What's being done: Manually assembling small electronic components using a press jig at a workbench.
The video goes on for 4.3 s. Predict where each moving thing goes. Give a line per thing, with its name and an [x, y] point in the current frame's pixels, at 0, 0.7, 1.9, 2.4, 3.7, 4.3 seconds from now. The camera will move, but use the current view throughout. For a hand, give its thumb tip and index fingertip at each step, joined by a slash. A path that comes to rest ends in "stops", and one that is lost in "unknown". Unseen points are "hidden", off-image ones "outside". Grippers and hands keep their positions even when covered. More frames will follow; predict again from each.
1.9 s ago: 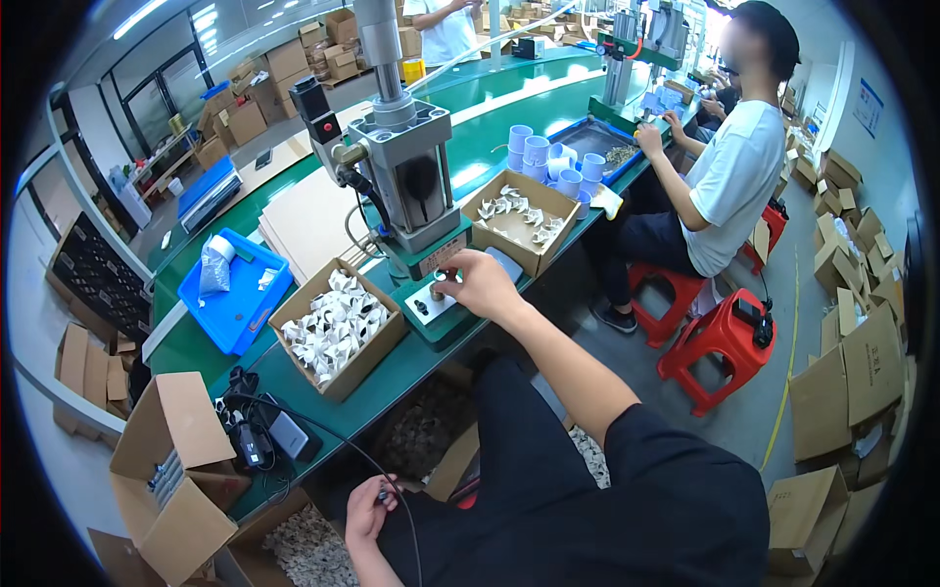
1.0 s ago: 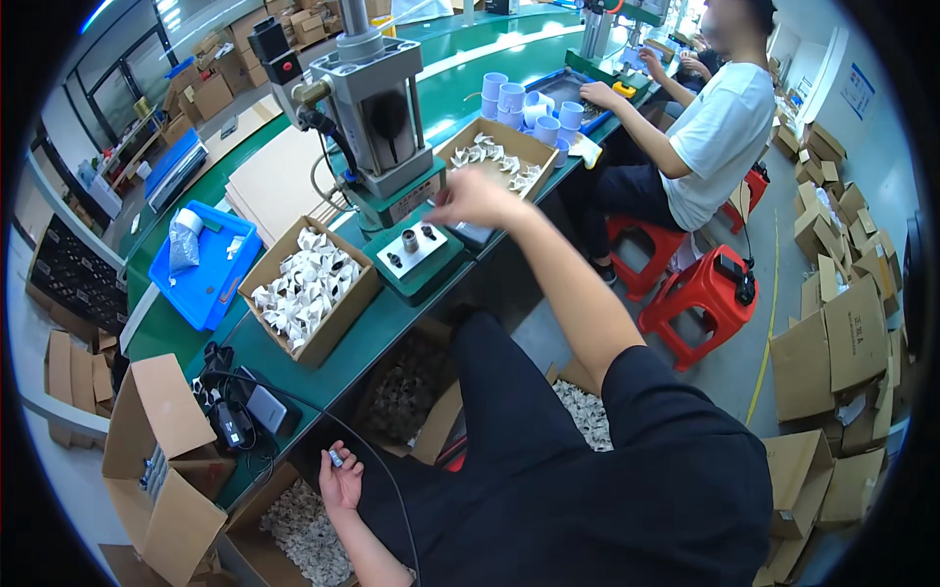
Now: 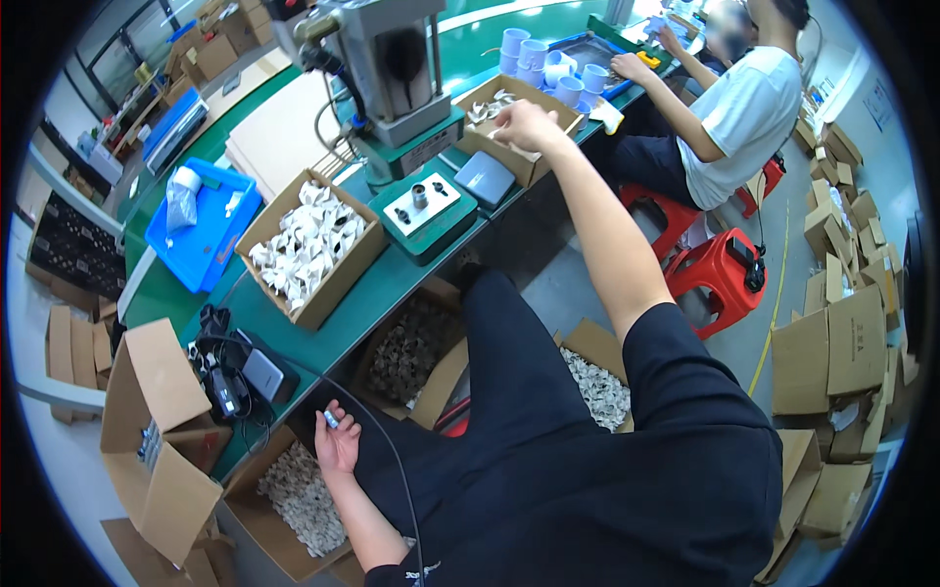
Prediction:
small metal sleeve: [331, 420] [328, 422] [327, 419] [327, 415] [438, 232] hidden
small metal sleeve: hidden hidden hidden hidden [419, 385] [352, 406]
white plastic finned part: hidden [481, 126] [428, 187] [420, 195] hidden hidden
left hand: [315, 412]/[333, 401] [313, 415]/[331, 404] [313, 414]/[329, 402] [312, 407]/[328, 397] [408, 372]/[420, 350] [344, 394]/[360, 386]
right hand: [503, 137]/[505, 127] [465, 137]/[471, 122] [472, 141]/[462, 138] [429, 198]/[424, 174] [433, 249]/[433, 232] [398, 202]/[406, 198]

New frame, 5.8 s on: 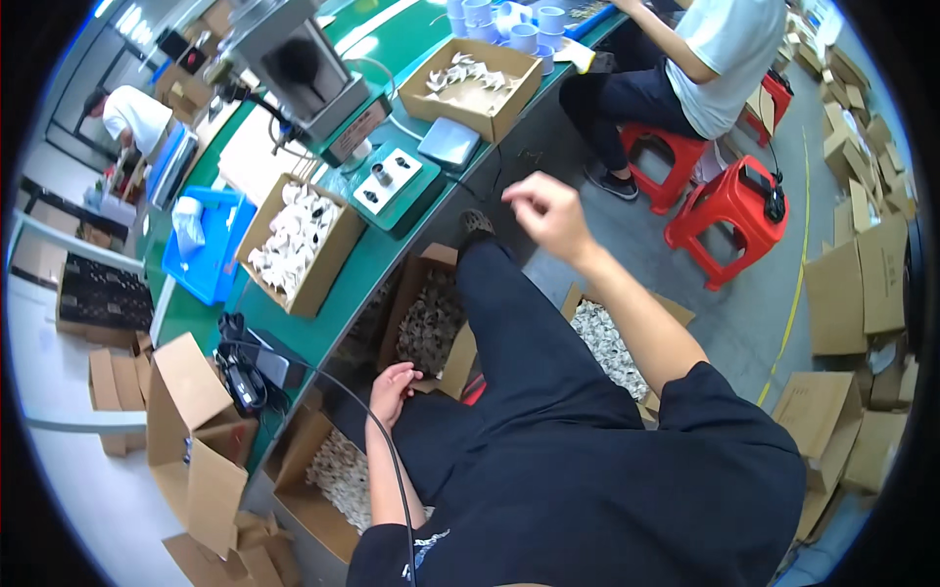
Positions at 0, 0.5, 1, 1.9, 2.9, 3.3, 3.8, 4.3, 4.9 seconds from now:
white plastic finned part: hidden hidden hidden [396, 127] [379, 174] [376, 174] [379, 173] [372, 167] [372, 167]
left hand: [406, 371]/[411, 364] [416, 371]/[420, 367] [409, 367]/[414, 365] [416, 362]/[420, 360] [415, 366]/[419, 363] [418, 369]/[422, 366] [421, 368]/[424, 366] [409, 365]/[414, 363] [420, 354]/[430, 361]
right hand: [520, 203]/[512, 200] [488, 89]/[487, 76] [474, 75]/[475, 65] [405, 118]/[401, 115] [370, 171]/[382, 176] [371, 173]/[383, 176] [371, 171]/[383, 178] [399, 142]/[398, 132] [652, 404]/[653, 406]

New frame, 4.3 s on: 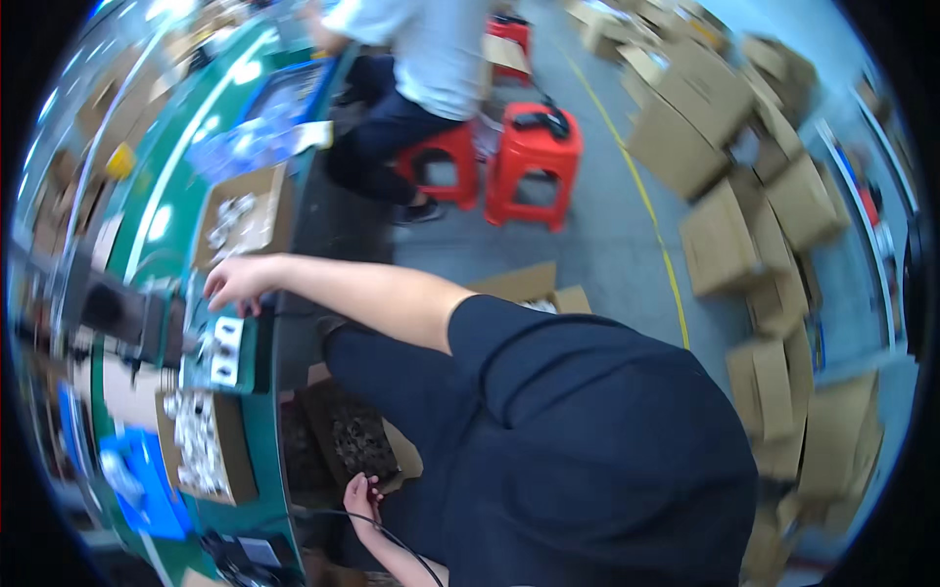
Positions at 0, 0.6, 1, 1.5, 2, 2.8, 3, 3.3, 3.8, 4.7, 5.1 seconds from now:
white plastic finned part: [203, 346] [203, 346] [203, 346] [203, 346] [203, 346] [203, 346] [203, 346] [203, 346] [214, 349] [233, 320] [222, 347]
left hand: [363, 479]/[366, 474] [359, 466]/[371, 465] [358, 436]/[366, 434] [359, 478]/[366, 479] [358, 469]/[366, 463] [357, 471]/[365, 478] [358, 465]/[368, 470] [359, 466]/[367, 466] [360, 462]/[364, 458] [366, 460]/[365, 457] [352, 466]/[352, 463]
right hand: [217, 309]/[214, 299] [579, 356]/[582, 356] [611, 342]/[614, 346] [493, 358]/[498, 356] [476, 356]/[474, 350] [278, 309]/[272, 302] [298, 312]/[293, 308] [246, 290]/[239, 285] [233, 331]/[212, 335] [222, 287]/[219, 284] [230, 368]/[215, 348]

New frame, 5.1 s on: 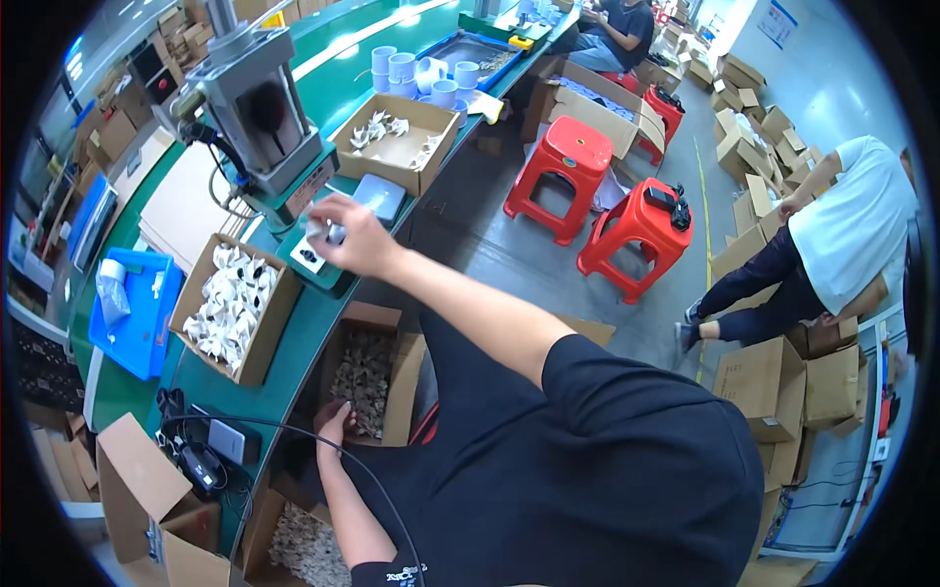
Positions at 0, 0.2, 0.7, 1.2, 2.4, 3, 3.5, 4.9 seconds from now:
small metal sleeve: [351, 409] [349, 409] [387, 403] [372, 205] [319, 234] stops
small metal sleeve: hidden hidden hidden [388, 394] [394, 397] [360, 305] [342, 312] [374, 368]
white plastic finned part: [317, 229] [264, 292] hidden hidden hidden hidden hidden hidden
left hand: [346, 406]/[347, 404] [345, 409]/[345, 405] [374, 407]/[373, 395] [374, 389]/[381, 379] [388, 394]/[391, 381] [380, 387]/[391, 369] [378, 386]/[393, 373] [367, 371]/[378, 361]
right hand: [316, 252]/[311, 226] [270, 298]/[256, 266] [385, 411]/[371, 396] [359, 229]/[363, 218] [340, 269]/[337, 237] [368, 314]/[362, 300] [351, 321]/[346, 306] [390, 138]/[387, 132]

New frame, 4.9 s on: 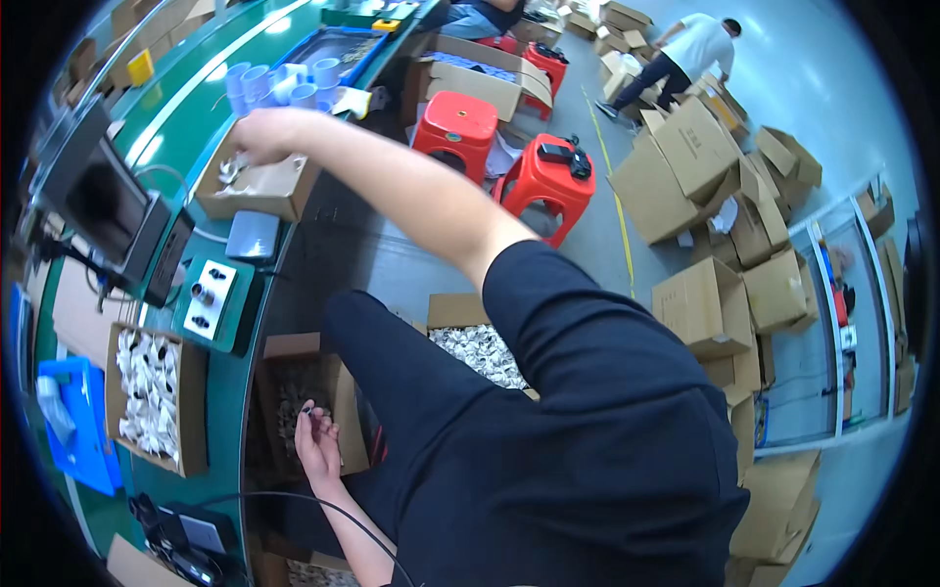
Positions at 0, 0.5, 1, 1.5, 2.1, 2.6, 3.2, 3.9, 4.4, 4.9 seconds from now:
small metal sleeve: [308, 409] [307, 416] [318, 412] [318, 407] [314, 408] hidden hidden [312, 408] [218, 267] [213, 289]
white plastic finned part: [235, 158] [176, 278] [206, 281] [206, 285] [217, 271] [219, 264] [113, 440] hidden hidden hidden
left hand: [303, 414]/[310, 401] [300, 420]/[307, 406] [311, 416]/[318, 403] [312, 411]/[320, 400] [309, 412]/[317, 402] [314, 414]/[323, 405] [315, 416]/[324, 409] [316, 410]/[333, 398] [326, 401]/[332, 401] [358, 412]/[357, 413]
right hand: [253, 166]/[250, 160] [206, 300]/[193, 285] [219, 288]/[205, 280] [216, 288]/[198, 286] [211, 211]/[209, 208] [216, 295]/[202, 264] [124, 415]/[96, 383] [303, 392]/[294, 386] [210, 258]/[207, 245] [204, 285]/[204, 270]

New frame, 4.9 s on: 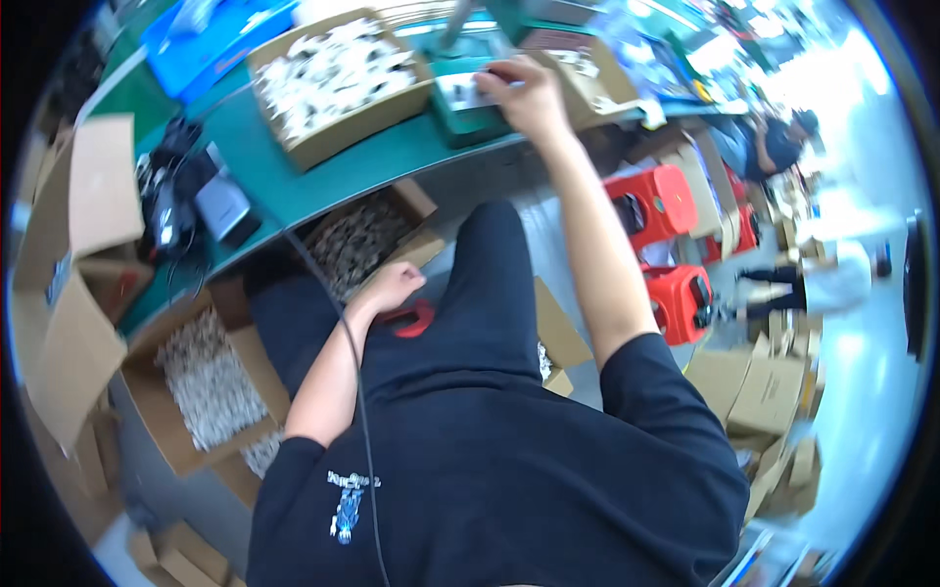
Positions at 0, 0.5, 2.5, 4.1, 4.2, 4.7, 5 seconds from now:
white plastic finned part: hidden [580, 55] [493, 73] hidden hidden hidden hidden
left hand: [421, 282]/[417, 283] [375, 283]/[376, 280] unknown
right hand: [480, 78]/[486, 71] [585, 54]/[581, 42] [499, 89]/[494, 70] [409, 119]/[417, 98] [446, 191]/[445, 180] [481, 241]/[482, 237] [480, 238]/[479, 238]

